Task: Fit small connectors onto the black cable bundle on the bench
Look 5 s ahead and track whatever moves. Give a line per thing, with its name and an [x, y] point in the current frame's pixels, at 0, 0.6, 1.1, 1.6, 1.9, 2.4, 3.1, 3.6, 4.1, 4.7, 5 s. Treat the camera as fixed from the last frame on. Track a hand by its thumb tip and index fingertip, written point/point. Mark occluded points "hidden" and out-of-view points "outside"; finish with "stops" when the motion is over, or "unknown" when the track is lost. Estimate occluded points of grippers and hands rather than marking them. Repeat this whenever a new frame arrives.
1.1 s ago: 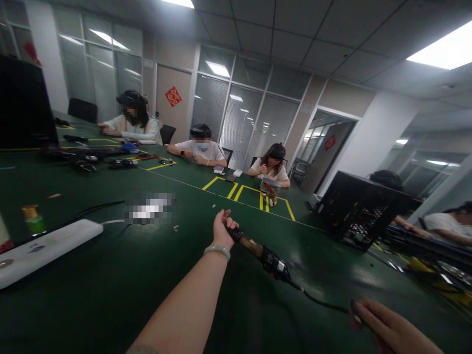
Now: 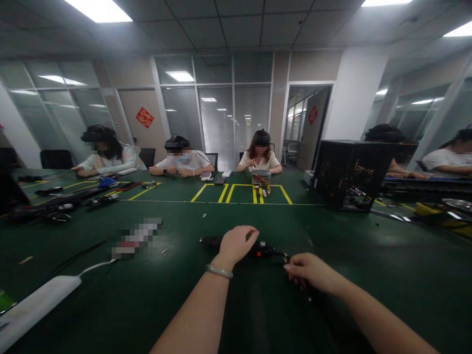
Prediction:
black electric screwdriver: [237, 247] [243, 255] [243, 256] [243, 256] stops
black cable with connector: [295, 272] [301, 267] [297, 275] [295, 269] [295, 266] [293, 265] [292, 262] [293, 262] [294, 261] [292, 262] [291, 264]
left hand: [255, 231]/[254, 233] [266, 266]/[263, 252] [273, 265]/[272, 250] [280, 261]/[283, 256] [280, 262]/[282, 258] [283, 264]/[281, 258] [282, 263]/[281, 259] [282, 261]/[282, 258] [282, 262]/[281, 261] stops
right hand: [285, 266]/[290, 279] [292, 262]/[294, 263] [290, 271]/[290, 272] [289, 268]/[290, 269] [291, 265]/[293, 267] [289, 267]/[290, 270] stops

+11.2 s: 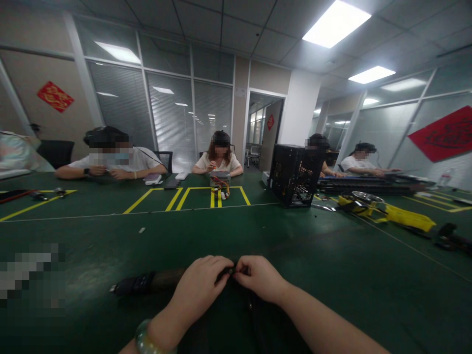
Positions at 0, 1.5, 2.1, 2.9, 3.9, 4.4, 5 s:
left hand: [225, 275]/[233, 269] [227, 279]/[228, 275] [224, 280]/[228, 279] [228, 282]/[230, 279] [225, 282]/[227, 277] [224, 282]/[226, 277] [226, 283]/[226, 273]

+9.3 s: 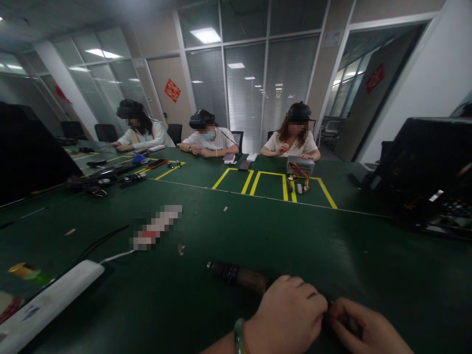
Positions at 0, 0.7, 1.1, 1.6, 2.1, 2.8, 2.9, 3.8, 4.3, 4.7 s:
left hand: [326, 319]/[321, 315] [326, 323]/[324, 318] [326, 327]/[324, 318] [330, 329]/[330, 319] [325, 324]/[324, 321] [323, 318]/[324, 316] [323, 317]/[325, 314] [325, 319]/[325, 318] [325, 321]/[325, 318] [325, 321]/[323, 312]

